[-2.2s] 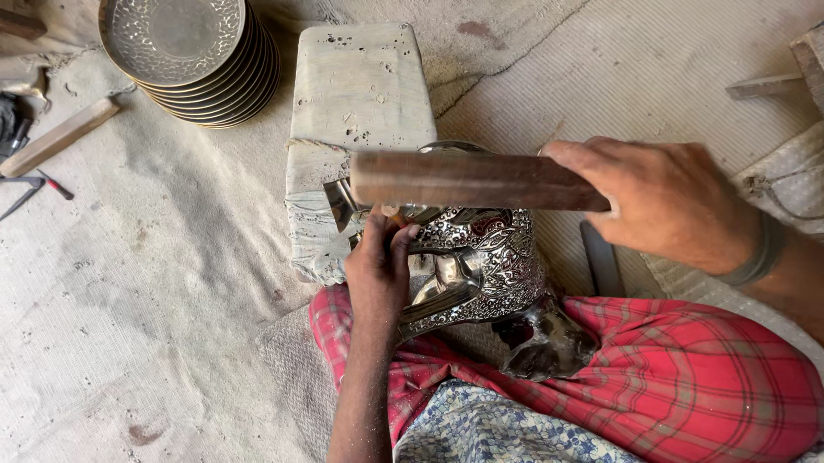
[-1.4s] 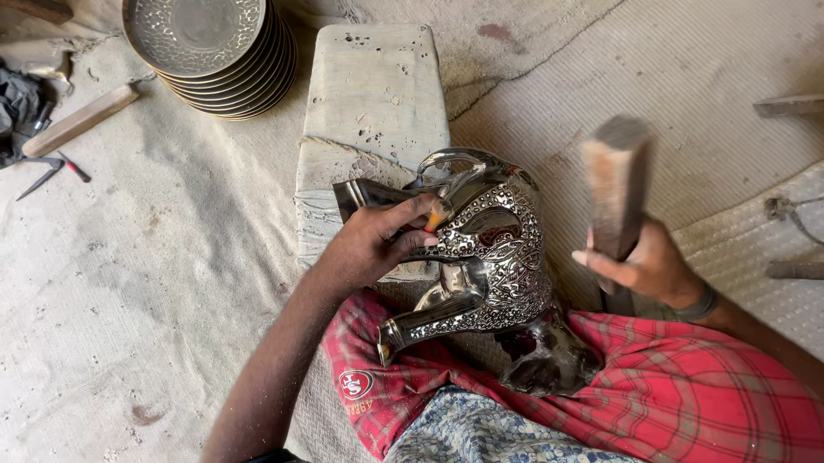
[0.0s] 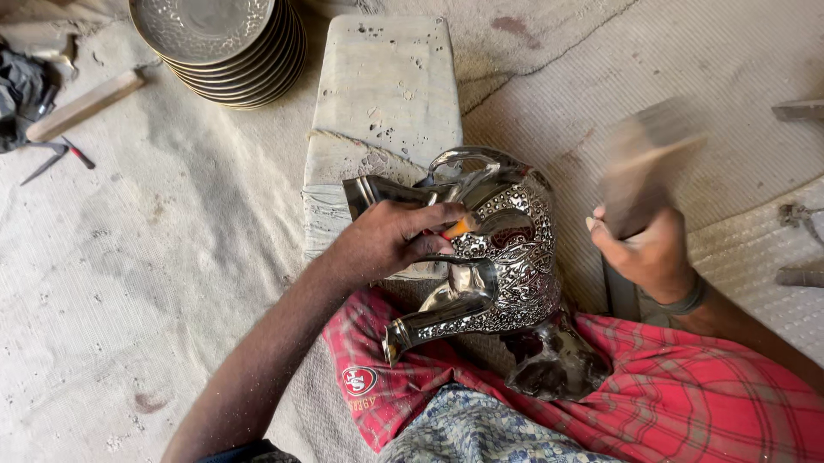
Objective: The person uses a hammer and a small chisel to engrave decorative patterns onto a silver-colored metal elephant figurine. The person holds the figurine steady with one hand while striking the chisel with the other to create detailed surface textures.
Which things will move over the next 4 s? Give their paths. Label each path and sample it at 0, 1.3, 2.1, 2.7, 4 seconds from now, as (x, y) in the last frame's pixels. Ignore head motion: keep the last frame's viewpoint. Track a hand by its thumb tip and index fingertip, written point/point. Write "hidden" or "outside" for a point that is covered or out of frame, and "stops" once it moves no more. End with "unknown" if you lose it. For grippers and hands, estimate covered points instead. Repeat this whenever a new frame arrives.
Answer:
wooden mallet stick: (644, 174) (548, 217) (576, 200) (694, 215) (523, 226)
small orange-handled chisel: (456, 229) (458, 230) (462, 229) (416, 229) (422, 247)
left hand: (452, 254)/(468, 216) (448, 249)/(469, 213) (449, 250)/(474, 217) (425, 256)/(409, 214) (428, 266)/(423, 226)
right hand: (593, 230)/(601, 187) (593, 227)/(602, 200) (596, 223)/(611, 203) (597, 229)/(638, 181) (588, 253)/(584, 211)

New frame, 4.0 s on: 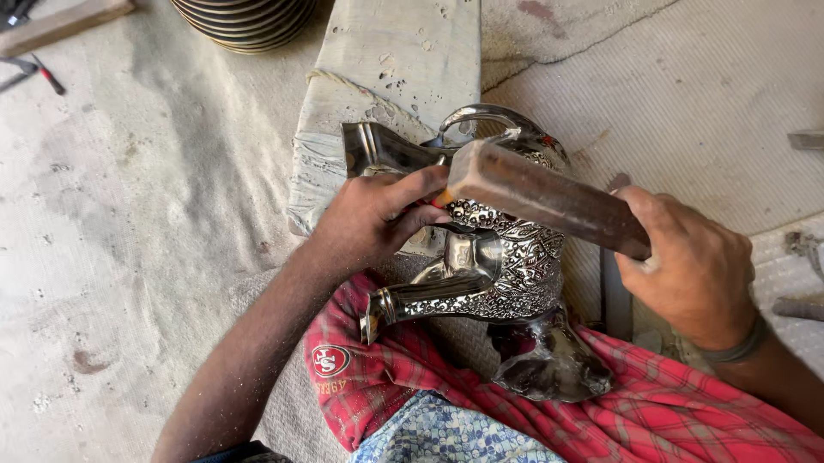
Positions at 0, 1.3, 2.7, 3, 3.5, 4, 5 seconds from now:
wooden mallet stick: (551, 199) (563, 209) (576, 211) (603, 207) (649, 201) (710, 211) (564, 220)
small orange-handled chisel: (440, 198) (455, 205) (465, 213) (471, 213) (477, 215) (480, 215) (464, 211)
left hand: (444, 222)/(446, 174) (452, 224)/(468, 180) (454, 228)/(481, 196) (457, 227)/(485, 197) (458, 231)/(492, 200) (459, 234)/(494, 203) (452, 233)/(477, 197)
right hand: (619, 238)/(628, 186) (618, 232)/(630, 201) (610, 264)/(630, 222) (607, 256)/(627, 227) (600, 252)/(616, 242) (606, 254)/(627, 245) (603, 245)/(614, 207)

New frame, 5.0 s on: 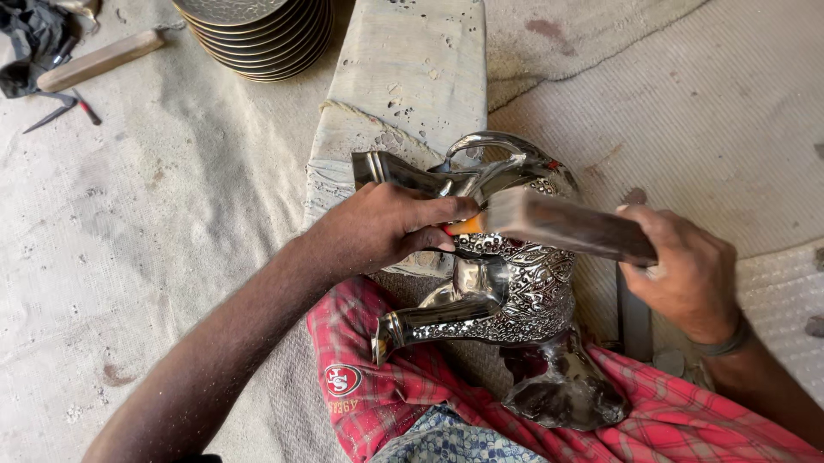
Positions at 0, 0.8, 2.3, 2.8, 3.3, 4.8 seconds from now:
wooden mallet stick: (573, 229) (699, 200) (572, 228) (548, 205) (601, 172) (664, 184)
small orange-handled chisel: (465, 225) (470, 224) (464, 204) (458, 202) (461, 205) (463, 212)
left hand: (453, 246)/(477, 210) (453, 244)/(484, 210) (456, 230)/(472, 187) (450, 230)/(469, 182) (446, 228)/(469, 186) (439, 229)/(477, 198)
right hand: (615, 253)/(623, 215) (605, 260)/(624, 242) (617, 272)/(626, 223) (607, 241)/(608, 194) (599, 242)/(615, 211) (588, 259)/(603, 240)

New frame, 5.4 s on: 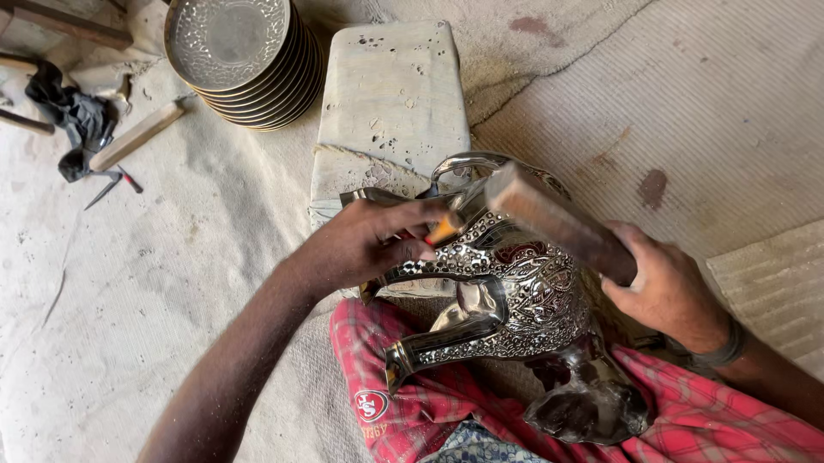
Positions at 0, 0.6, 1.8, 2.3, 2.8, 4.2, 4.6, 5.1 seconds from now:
wooden mallet stick: (563, 225) (698, 145) (622, 190) (560, 235) (572, 213) (549, 187) (534, 218) (526, 210)
small orange-handled chisel: (442, 231) (446, 223) (448, 225) (449, 229) (456, 221) (415, 230) stops
left hand: (433, 254)/(457, 217) (435, 254)/(453, 209) (438, 246)/(465, 211) (436, 247)/(463, 211) (443, 248)/(464, 204) (411, 257)/(414, 212) (412, 260)/(415, 212) (409, 253)/(418, 201)
right hand: (604, 279)/(607, 224) (605, 248)/(622, 236) (606, 268)/(620, 242) (609, 281)/(616, 226) (621, 259)/(626, 205) (604, 240)/(604, 182) (601, 239)/(600, 196) (592, 230)/(580, 189)

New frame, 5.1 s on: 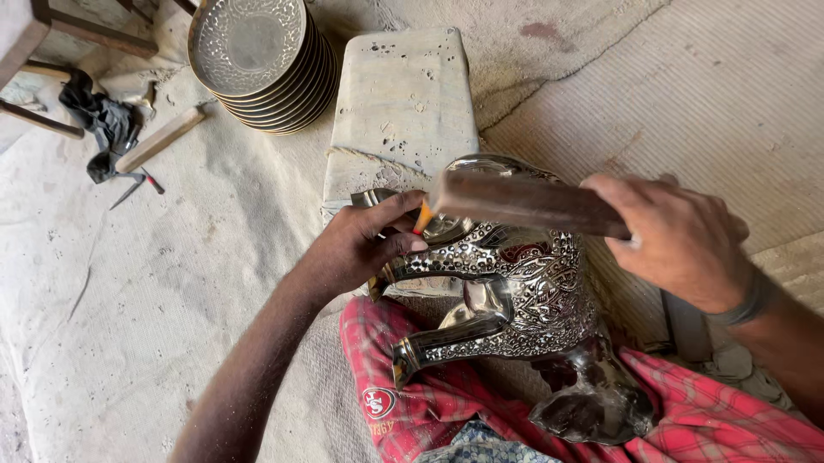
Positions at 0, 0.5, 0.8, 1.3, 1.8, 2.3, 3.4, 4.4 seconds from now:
wooden mallet stick: (534, 206) (572, 194) (593, 206) (606, 249) (561, 205) (518, 209) (625, 158) (571, 91)
small orange-handled chisel: (422, 219) (427, 242) (400, 239) (409, 240) (410, 243) (413, 245) (362, 249) (442, 197)
left hand: (417, 245)/(427, 193) (424, 266)/(425, 223) (416, 256)/(410, 232) (429, 260)/(397, 225) (430, 250)/(402, 228) (430, 246)/(403, 224) (403, 248)/(366, 229) (451, 227)/(437, 176)
right hand: (601, 226)/(589, 185) (636, 239)/(627, 178) (622, 257)/(634, 202) (629, 303)/(642, 245) (658, 236)/(628, 170) (618, 231)/(587, 178) (668, 242)/(688, 160) (602, 182)/(597, 126)

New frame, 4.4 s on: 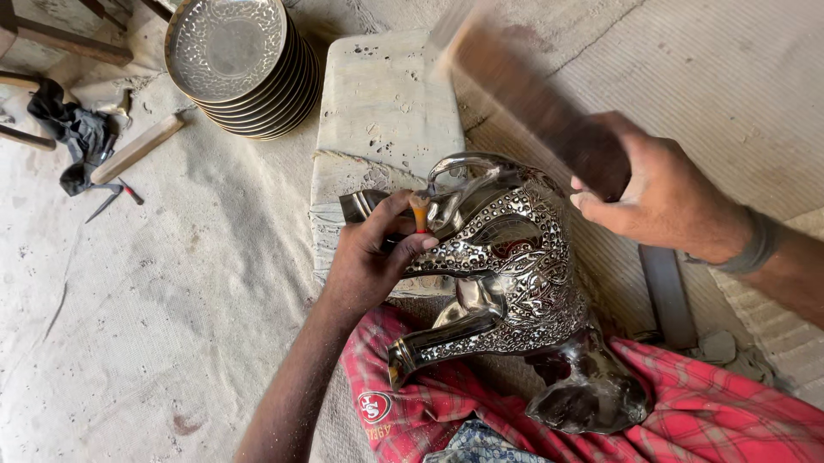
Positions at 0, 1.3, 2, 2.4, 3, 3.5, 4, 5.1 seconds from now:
wooden mallet stick: (538, 109) (497, 150) (498, 182) (599, 183) (547, 138) (536, 199) (560, 212) (561, 209)
small orange-handled chisel: (420, 215) (396, 212) (399, 216) (405, 213) (408, 217) (393, 219) (404, 242) (426, 251)
left hand: (431, 244)/(414, 195) (413, 239)/(391, 194) (413, 239)/(394, 192) (410, 243)/(395, 194) (414, 246)/(407, 196) (407, 249)/(400, 198) (412, 257)/(405, 216) (412, 269)/(415, 234)
right hand: (573, 196)/(565, 142) (578, 187)/(557, 124) (588, 195)/(563, 150) (645, 190)/(619, 153) (590, 219)/(593, 157) (608, 238)/(596, 180) (608, 213)/(589, 174) (630, 249)/(627, 195)

